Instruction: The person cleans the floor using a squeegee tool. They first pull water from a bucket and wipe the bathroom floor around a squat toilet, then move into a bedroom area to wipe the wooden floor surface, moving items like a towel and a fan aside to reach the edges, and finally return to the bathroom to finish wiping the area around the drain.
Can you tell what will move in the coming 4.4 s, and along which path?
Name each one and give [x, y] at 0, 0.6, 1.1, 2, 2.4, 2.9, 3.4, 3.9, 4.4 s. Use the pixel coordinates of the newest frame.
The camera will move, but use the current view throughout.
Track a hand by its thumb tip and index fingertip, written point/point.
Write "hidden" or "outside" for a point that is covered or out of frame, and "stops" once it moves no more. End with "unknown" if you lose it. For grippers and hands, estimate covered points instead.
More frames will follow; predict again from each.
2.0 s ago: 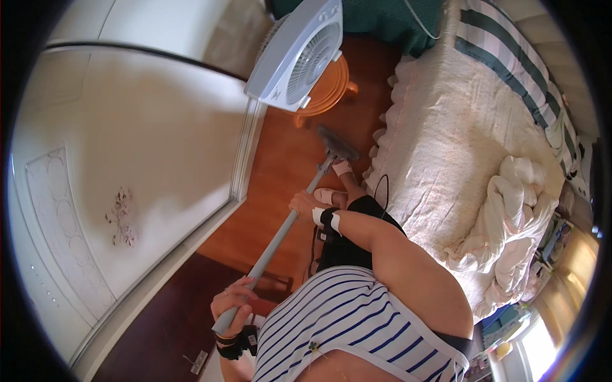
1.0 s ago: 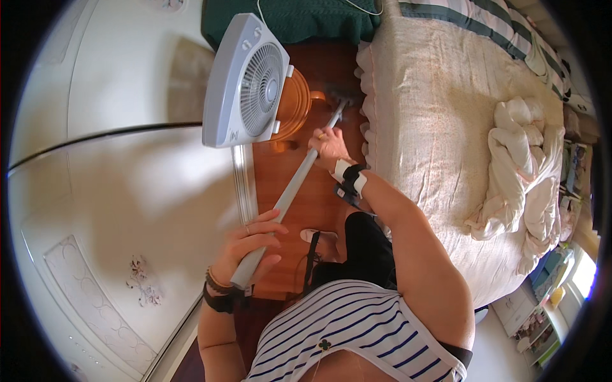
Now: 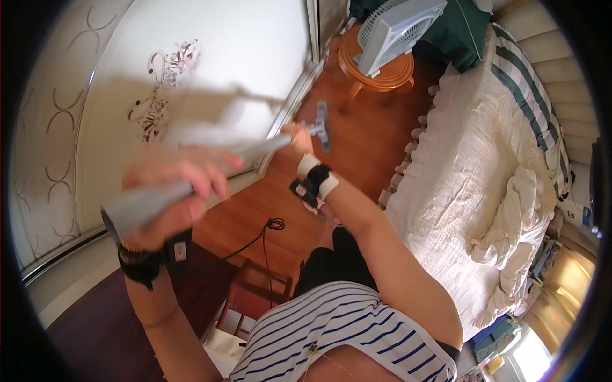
gray long-handled squeegee mop: [275, 143] [275, 206] [362, 188] [262, 285] [272, 276] [208, 274] [242, 274] [193, 237] [177, 241]
left hand: [208, 194]/[213, 196] [225, 253]/[231, 257] [347, 265]/[343, 258] [245, 356]/[246, 353] [231, 331]/[233, 327] [161, 319]/[162, 318] [184, 301]/[186, 300] [129, 265]/[131, 259] [105, 257]/[107, 253]
right hand: [279, 142]/[281, 136] [281, 201]/[277, 198] [359, 176]/[361, 172] [272, 270]/[272, 269] [288, 252]/[291, 249] [220, 264]/[224, 260] [258, 259]/[263, 258] [201, 224]/[204, 222] [167, 231]/[169, 228]

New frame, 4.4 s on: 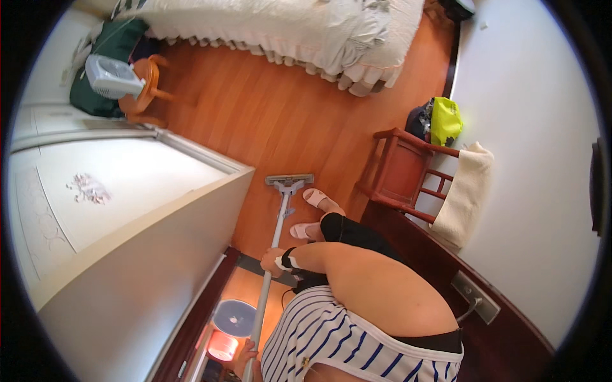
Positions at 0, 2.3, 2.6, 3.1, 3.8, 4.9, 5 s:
gray long-handled squeegee mop: [272, 253] [248, 369] [247, 370] [262, 375] [247, 375] outside [275, 379]
left hand: [256, 354]/[251, 347] outside outside outside outside outside outside
right hand: [278, 270]/[275, 268] [258, 347]/[258, 345] [256, 352]/[256, 349] [273, 358]/[271, 355] [258, 355]/[256, 354] [270, 368]/[273, 368] [279, 359]/[281, 360]

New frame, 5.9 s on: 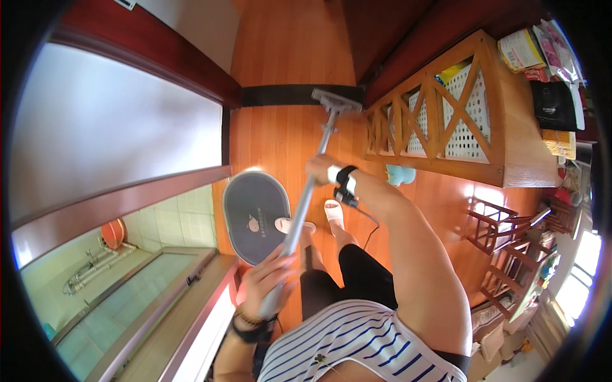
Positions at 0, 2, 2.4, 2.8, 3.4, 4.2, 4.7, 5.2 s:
gray long-handled squeegee mop: [311, 183] [321, 239] [300, 255] [318, 302] [351, 334] [326, 359] [347, 370] [335, 348]
left hand: [295, 277]/[295, 271] [274, 312]/[278, 306] [291, 354]/[285, 345] [319, 373]/[315, 369] outside outside outside [382, 361]/[381, 359]
right hand: [316, 180]/[316, 177] [315, 232]/[318, 228] [301, 246]/[301, 242] [320, 288]/[317, 285] [349, 309]/[352, 310] [331, 340]/[329, 338] [357, 348]/[352, 346] [311, 361]/[318, 358]

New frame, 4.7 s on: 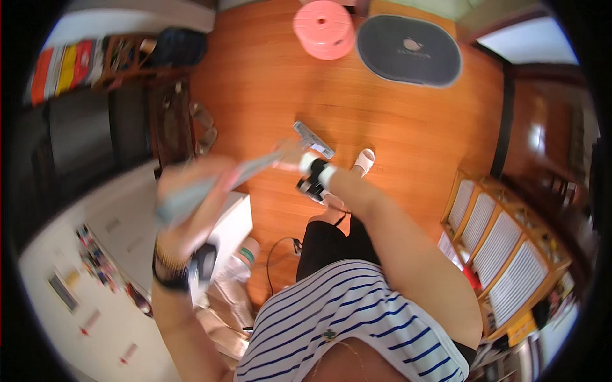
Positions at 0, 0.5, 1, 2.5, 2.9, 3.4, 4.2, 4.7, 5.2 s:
gray long-handled squeegee mop: [271, 159] [366, 133] [467, 143] outside hidden hidden [534, 24] [509, 1] outside
left hand: [235, 188]/[236, 166] [249, 211]/[249, 209] [234, 221]/[233, 218] unknown
right hand: [276, 165]/[275, 157] [409, 93]/[407, 107] [556, 113]/[542, 149] outside outside outside/[453, 3] [498, 26]/[497, 30] [468, 10]/[467, 15] outside

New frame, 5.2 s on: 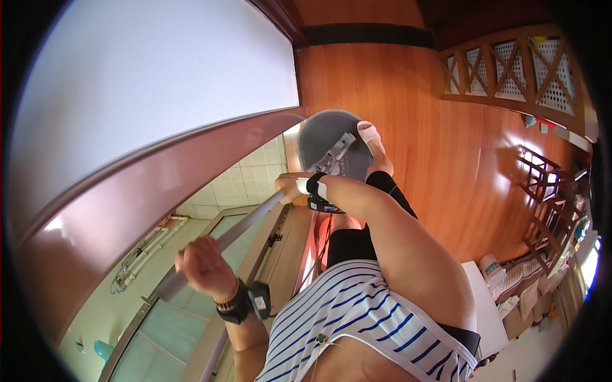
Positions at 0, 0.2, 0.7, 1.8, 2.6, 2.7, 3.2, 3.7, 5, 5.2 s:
gray long-handled squeegee mop: [274, 200] [255, 207] [266, 210] [289, 230] [268, 234] [264, 237] [297, 237] [259, 247] [250, 270] [262, 267]
gray oval bathroom mat: [334, 153] [334, 153] [334, 153] [334, 153] [334, 153] [334, 153] [334, 153] [295, 185] [340, 153] [340, 153]
left hand: [184, 250]/[195, 266] [164, 271]/[183, 283] [193, 285]/[205, 293] [225, 308]/[232, 313] [220, 317]/[222, 317] [215, 318]/[217, 319] [239, 298]/[239, 299] [203, 315]/[205, 316] [207, 352]/[209, 348] [212, 348]/[213, 344]
right hand: [284, 198]/[288, 193] [269, 207]/[272, 199] [275, 207]/[281, 203] [299, 221]/[302, 217] [280, 229]/[283, 225] [273, 228]/[276, 225] [310, 226]/[312, 224] [270, 236]/[274, 233] [268, 244]/[273, 240] [282, 245]/[284, 241]

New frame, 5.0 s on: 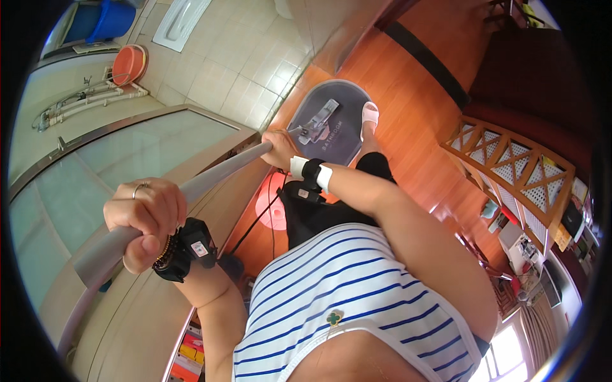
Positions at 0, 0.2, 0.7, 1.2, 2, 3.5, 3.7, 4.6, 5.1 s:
gray long-handled squeegee mop: [261, 150] [277, 156] [270, 128] [279, 135] [251, 126] [138, 38] [121, 35] [114, 2] [103, 15]
left hand: [155, 242]/[149, 236] [170, 238]/[165, 231] [174, 141]/[175, 158] [188, 133]/[190, 154] [143, 133]/[147, 154] [82, 23]/[89, 24] [74, 20]/[79, 21] outside [92, 10]/[93, 6]
right hand: [261, 147]/[270, 147] [274, 157]/[280, 154] [266, 133]/[271, 133] [276, 142]/[281, 143] [251, 131]/[254, 132] [171, 51]/[174, 49] [154, 34]/[157, 32] [132, 10]/[132, 9] [115, 7]/[116, 12]

